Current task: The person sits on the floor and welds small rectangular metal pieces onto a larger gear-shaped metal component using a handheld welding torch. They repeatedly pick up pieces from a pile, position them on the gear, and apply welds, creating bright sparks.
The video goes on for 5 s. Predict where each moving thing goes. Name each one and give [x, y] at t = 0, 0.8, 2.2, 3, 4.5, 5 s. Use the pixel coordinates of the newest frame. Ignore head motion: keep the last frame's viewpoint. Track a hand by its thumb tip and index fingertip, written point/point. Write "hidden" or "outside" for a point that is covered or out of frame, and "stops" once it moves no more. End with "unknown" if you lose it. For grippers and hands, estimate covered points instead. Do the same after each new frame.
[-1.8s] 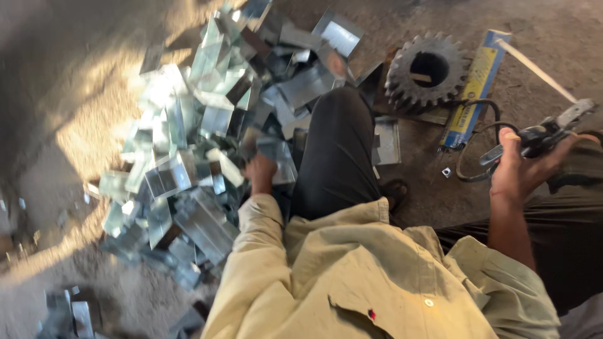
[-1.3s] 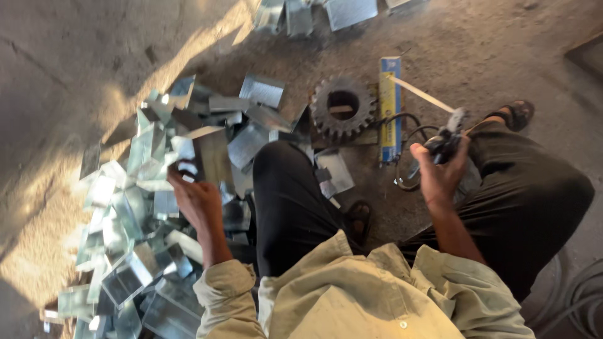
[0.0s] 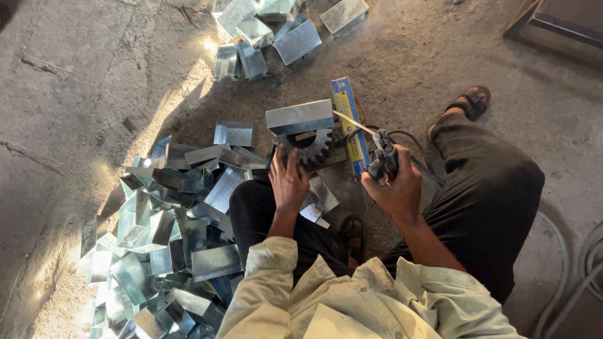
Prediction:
welding electrode holder with rod: [384, 157] [389, 159] [399, 155] [409, 149] [391, 152] [391, 155]
folded rectangular sheet metal piece: [300, 117] [300, 117] [300, 117] [310, 109] [312, 116] [312, 116]
left hand: [301, 171]/[295, 150] [332, 210]/[331, 198] [332, 208]/[335, 198] [306, 121]/[295, 94] [298, 172]/[289, 161] [303, 177]/[291, 167]
right hand: [366, 173]/[387, 150] [369, 174]/[393, 151] [380, 172]/[399, 152] [384, 162]/[410, 145] [370, 169]/[398, 147] [373, 168]/[393, 153]

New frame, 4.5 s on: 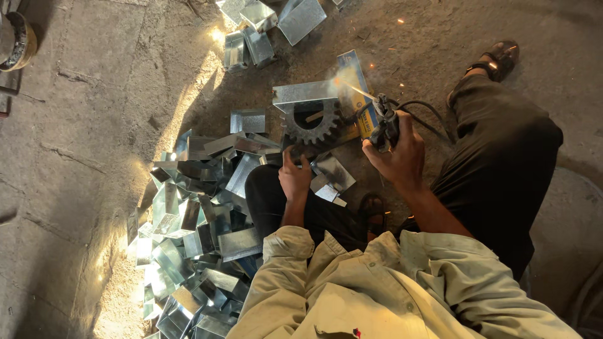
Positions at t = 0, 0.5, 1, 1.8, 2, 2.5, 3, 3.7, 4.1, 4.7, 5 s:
welding electrode holder with rod: [384, 122] [385, 125] [392, 127] [401, 116] [402, 113] [401, 119] [392, 120] [381, 123] stops
folded rectangular sheet metal piece: [305, 95] [305, 95] [308, 92] [312, 89] [301, 88] [312, 108] [303, 85] stops
left hand: [302, 155]/[293, 145] [308, 159]/[296, 151] [306, 155]/[297, 147] [310, 94]/[303, 85] [306, 108]/[309, 104] [297, 95]/[302, 89] [304, 94]/[306, 82] [308, 107]/[302, 86] [304, 119]/[294, 101] [300, 142]/[288, 124] [300, 140]/[289, 124]
right hand: [365, 142]/[391, 116] [368, 141]/[386, 123] [373, 139]/[393, 126] [377, 132]/[405, 112] [377, 132]/[405, 111] [376, 133]/[403, 113] [370, 137]/[395, 114] [363, 141]/[388, 115] [369, 142]/[386, 121] [364, 141]/[389, 116] [364, 142]/[385, 118]

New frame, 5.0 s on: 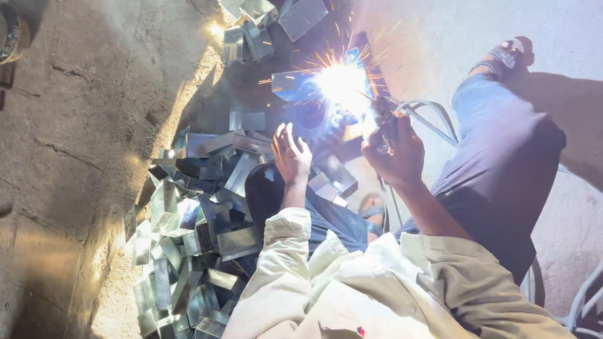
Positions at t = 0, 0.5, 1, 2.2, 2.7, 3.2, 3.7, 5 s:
welding electrode holder with rod: [383, 125] [394, 117] [392, 118] [392, 119] [388, 120] [382, 125] [382, 124] [390, 121]
folded rectangular sheet metal piece: [304, 85] [304, 85] [305, 87] [289, 92] [301, 92] stops
left hand: [299, 139]/[288, 124] [286, 129]/[280, 128] [308, 96]/[298, 62] [284, 112]/[299, 80] [306, 103]/[306, 79] [314, 148]/[309, 138] [299, 150]/[288, 150] [300, 150]/[290, 147]
right hand: [364, 142]/[385, 118] [372, 136]/[394, 123] [369, 136]/[398, 113] [369, 135]/[396, 113] [367, 138]/[394, 114] stops

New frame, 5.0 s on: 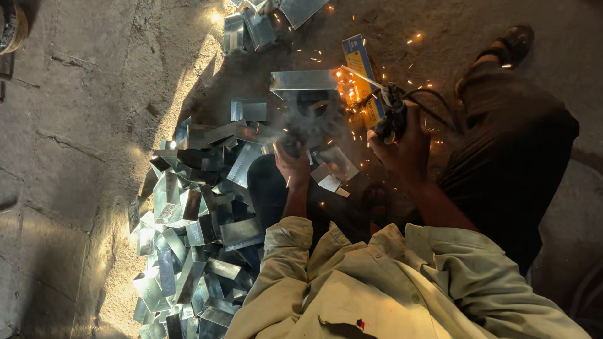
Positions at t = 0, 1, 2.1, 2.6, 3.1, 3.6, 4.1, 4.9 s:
welding electrode holder with rod: [392, 112] [416, 99] [412, 99] [401, 108] [397, 114] [395, 113] [376, 118] [375, 119]
folded rectangular sheet metal piece: [303, 83] outside hidden hidden hidden hidden hidden hidden
folded rectangular sheet metal piece: hidden hidden [240, 229] [240, 235] [235, 125] [294, 88] stops
left hand: [300, 142]/[289, 139] [255, 15]/outside [272, 231]/[262, 231] [256, 214]/[245, 213] [225, 140]/[219, 107] [300, 91]/[297, 63] [297, 129]/[290, 98] [301, 125]/[289, 96]
right hand: [371, 130]/[394, 108] [388, 119]/[417, 102] [392, 125]/[410, 110] [377, 127]/[399, 116] [371, 130]/[395, 112] [372, 129]/[397, 110] [358, 138]/[379, 111] [357, 139]/[380, 112]

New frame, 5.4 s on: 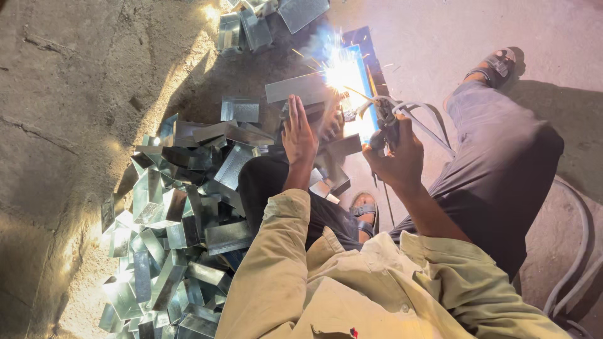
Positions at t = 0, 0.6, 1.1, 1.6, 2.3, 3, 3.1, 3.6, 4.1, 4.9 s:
welding electrode holder with rod: [384, 129] [391, 120] [394, 118] [398, 117] [405, 115] [377, 131] [377, 130] [379, 131] [376, 129] [399, 121]
left hand: [308, 127]/[295, 98] [309, 120]/[297, 102] [302, 92]/[292, 60] [314, 99]/[309, 100] [294, 89]/[300, 84] [296, 113]/[292, 102] [298, 131]/[294, 121] [294, 141]/[291, 134] [293, 143]/[294, 136] [300, 96]/[303, 80]
right hand: [367, 142]/[386, 120] [369, 137]/[393, 119] [372, 136]/[398, 113] [374, 134]/[401, 114] [377, 129]/[403, 113] [360, 146]/[384, 122] [359, 147]/[382, 124] [360, 148]/[384, 124] [359, 147]/[379, 124] [374, 138]/[399, 118]

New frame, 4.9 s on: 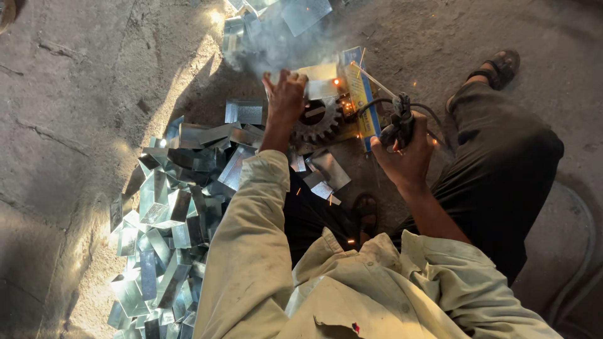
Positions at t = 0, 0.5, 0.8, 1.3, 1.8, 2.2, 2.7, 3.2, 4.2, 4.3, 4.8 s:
welding electrode holder with rod: [399, 121] [401, 121] [402, 125] [391, 123] [385, 126] [390, 125] [385, 125] [388, 125] [400, 121] [401, 120] [386, 129]
folded rectangular sheet metal piece: [309, 82] [310, 88] [311, 89] [303, 97] [305, 95] [304, 94] [306, 95] [305, 98] [303, 89] stops
left hand: [303, 97]/[305, 81] [306, 91]/[308, 65] [298, 84]/[304, 79] [302, 116]/[305, 96] [307, 119]/[307, 100] [310, 119]/[307, 101] [309, 119]/[307, 100] [314, 121]/[309, 100] [309, 81]/[301, 66] [310, 98]/[307, 74] [309, 99]/[309, 75]
right hand: [375, 138]/[400, 119] [373, 136]/[399, 118] [375, 138]/[402, 117] [367, 140]/[399, 110] [365, 143]/[395, 111] [368, 142]/[400, 111] [366, 144]/[395, 111] [369, 143]/[396, 111] [374, 137]/[407, 112] [375, 137]/[409, 108] [365, 143]/[395, 117]

